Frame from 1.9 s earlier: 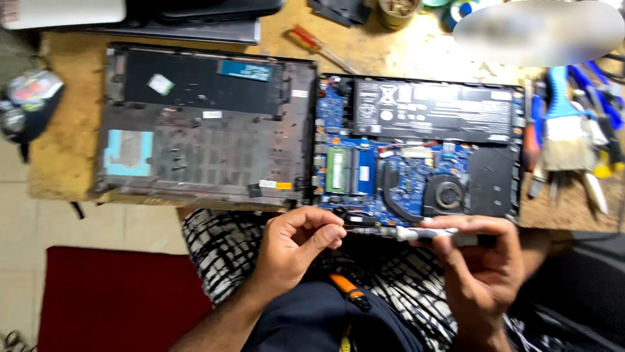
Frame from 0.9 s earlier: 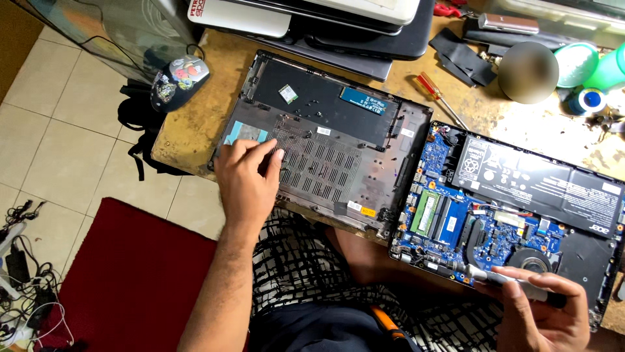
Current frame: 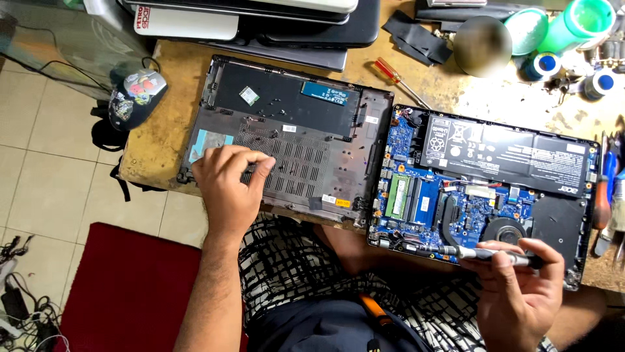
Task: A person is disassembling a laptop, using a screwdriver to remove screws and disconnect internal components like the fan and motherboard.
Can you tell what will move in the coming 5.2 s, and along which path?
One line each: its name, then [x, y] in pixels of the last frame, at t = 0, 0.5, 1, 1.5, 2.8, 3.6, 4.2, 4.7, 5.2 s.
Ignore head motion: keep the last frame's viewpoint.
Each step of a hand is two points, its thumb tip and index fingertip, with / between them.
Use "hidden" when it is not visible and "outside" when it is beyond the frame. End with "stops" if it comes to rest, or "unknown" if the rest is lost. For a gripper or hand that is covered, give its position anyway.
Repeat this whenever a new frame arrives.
silver precision screwdriver: [486, 255] [508, 260] [560, 266] [566, 271] [540, 257] [553, 271] [552, 262] [572, 275] [574, 271]
left hand: [276, 162]/[265, 161] [289, 168]/[278, 168] [339, 176]/[329, 172] [335, 167]/[339, 156] [259, 165]/[255, 164] [301, 156]/[307, 143] [251, 171]/[252, 165] [346, 162]/[342, 154] [321, 172]/[324, 164]
right hand: [504, 256]/[524, 243] [530, 262]/[551, 252] [594, 275]/[623, 270] [598, 280]/outside [567, 262]/[593, 257] [582, 279]/[611, 275] [585, 270]/[613, 265] [599, 285]/outside [603, 277]/outside

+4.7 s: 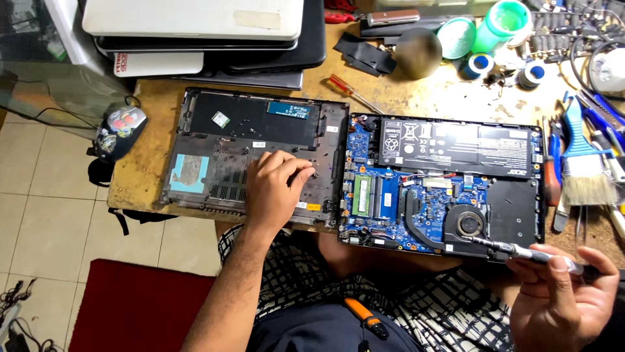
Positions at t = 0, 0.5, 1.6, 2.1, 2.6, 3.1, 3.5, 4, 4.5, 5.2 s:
silver precision screwdriver: [532, 254] [535, 250] [495, 219] [505, 219] [537, 239] [542, 212] [509, 182] [500, 192] [500, 190] [493, 193]
small white Wi-Fi card: [221, 119] [221, 119] [221, 119] [223, 122] [221, 118] [453, 182] [475, 178] [470, 186] [473, 188] [465, 192]
left hand: [313, 171]/[308, 164] [284, 182]/[289, 174] [299, 226]/[290, 220] [231, 125]/[221, 117] [225, 119]/[216, 114] [448, 184]/[449, 175] [472, 172]/[482, 156] [457, 176]/[463, 165] [423, 203]/[426, 198] [422, 206]/[426, 202]
right hand: [556, 260]/[584, 252] [558, 252]/[584, 245] [511, 214]/[533, 201] [517, 218]/[545, 205] [567, 242]/[593, 226] [502, 208]/[510, 202] [484, 187]/[496, 165] [485, 197]/[486, 182] [480, 199]/[483, 184] [479, 200]/[481, 187]

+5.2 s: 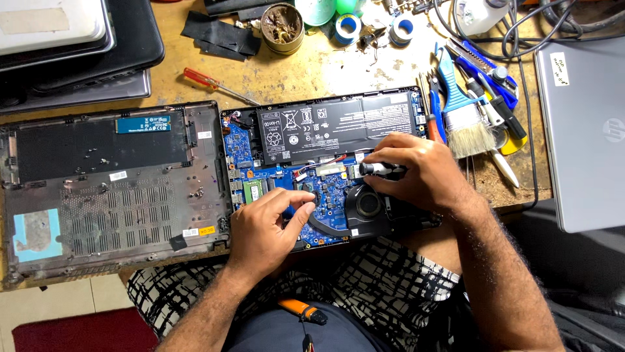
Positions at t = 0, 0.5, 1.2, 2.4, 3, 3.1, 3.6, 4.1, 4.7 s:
silver precision screwdriver: [379, 169] [373, 168] [492, 154] [419, 152] [410, 159] [409, 159] [416, 170] [318, 228] [296, 235]
left hand: [309, 202]/[313, 196] [311, 198]/[314, 195] [349, 189]/[358, 174] [57, 181]/[57, 171] [74, 160]/[76, 167] [77, 158]/[87, 167] [65, 161]/[75, 165] [224, 233]/[234, 233] [224, 229]/[232, 228]
right hand: [368, 179]/[366, 166] [369, 179]/[367, 170] [459, 150]/[457, 144] [447, 156]/[438, 151] [440, 162]/[432, 156] [440, 161]/[432, 156] [429, 171]/[422, 167] [326, 240]/[360, 216] [297, 247]/[327, 233]

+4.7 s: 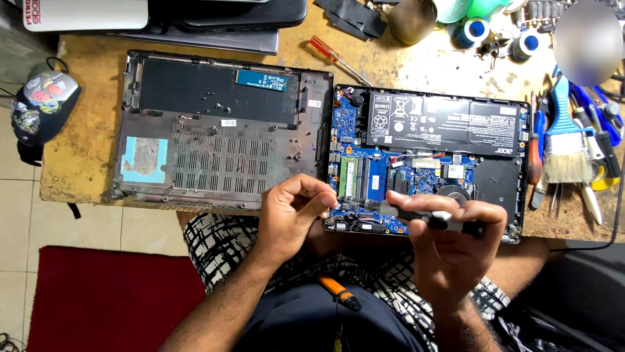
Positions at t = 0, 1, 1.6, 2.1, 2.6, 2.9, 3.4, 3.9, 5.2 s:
silver precision screwdriver: [422, 216] [416, 184] [365, 178] [359, 168] [345, 170] [338, 172] [340, 173] [342, 175] [411, 193]
left hand: [333, 196]/[332, 198] [338, 215]/[336, 207] [334, 218]/[331, 211] [322, 198]/[326, 176] [317, 184]/[334, 153] [320, 186]/[327, 151] [311, 195]/[311, 169] [229, 114]/[225, 105] [336, 183]/[338, 179]
right hand: [421, 227]/[458, 221] [394, 189]/[437, 168] [354, 188]/[351, 167] [343, 174]/[346, 161] [343, 181]/[348, 166] [345, 168]/[336, 162] [332, 183]/[348, 174] [348, 187]/[329, 160] [411, 203]/[442, 200]

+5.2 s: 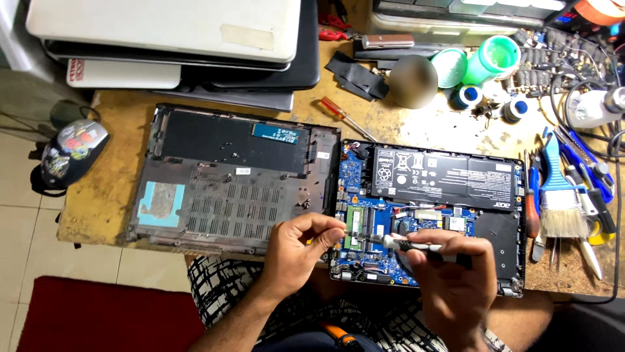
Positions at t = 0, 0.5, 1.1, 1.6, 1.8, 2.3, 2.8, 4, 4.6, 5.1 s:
silver precision screwdriver: [415, 247] [410, 231] [413, 180] [382, 127] [376, 128] hidden hidden hidden hidden [364, 131]
left hand: [343, 234]/[345, 229] [344, 218]/[344, 217] [330, 210]/[328, 186] [351, 222]/[348, 198] [351, 222]/[348, 195] [349, 220]/[347, 195] [347, 218]/[346, 197] [347, 217]/[346, 198] [344, 217]/[346, 202] [254, 200]/[254, 188]
right hand: [416, 257]/[445, 256] [420, 245]/[450, 250] [402, 183]/[431, 175] [370, 134]/[380, 123] [366, 134]/[371, 126] [352, 126]/[367, 120] [348, 135]/[376, 136] [350, 123]/[354, 114] [356, 122]/[344, 110] [358, 139]/[371, 130]

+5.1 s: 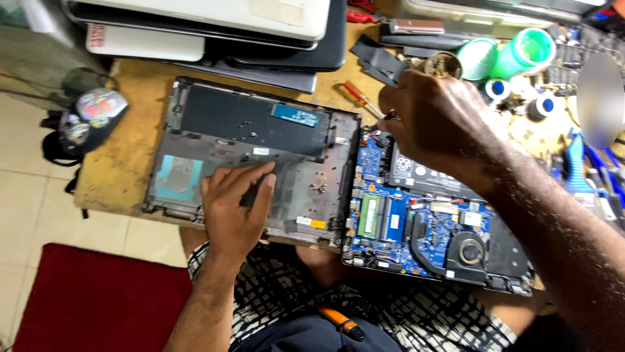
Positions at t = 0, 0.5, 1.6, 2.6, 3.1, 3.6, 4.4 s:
silver precision screwdriver: [389, 117] hidden [403, 120] [480, 265] [479, 274] [545, 287] [548, 242]
left hand: [273, 179]/[272, 168] [233, 142]/[229, 133] [308, 194]/[318, 210] [393, 229]/[390, 230] [402, 243]/[400, 242] [450, 275]/[431, 237] [452, 242]/[480, 208]
right hand: [382, 125]/[397, 117] [392, 107]/[398, 115] [399, 129]/[396, 118] [489, 278]/[501, 277] [494, 291]/[505, 292] [549, 298]/[595, 297] [529, 245]/[559, 233]

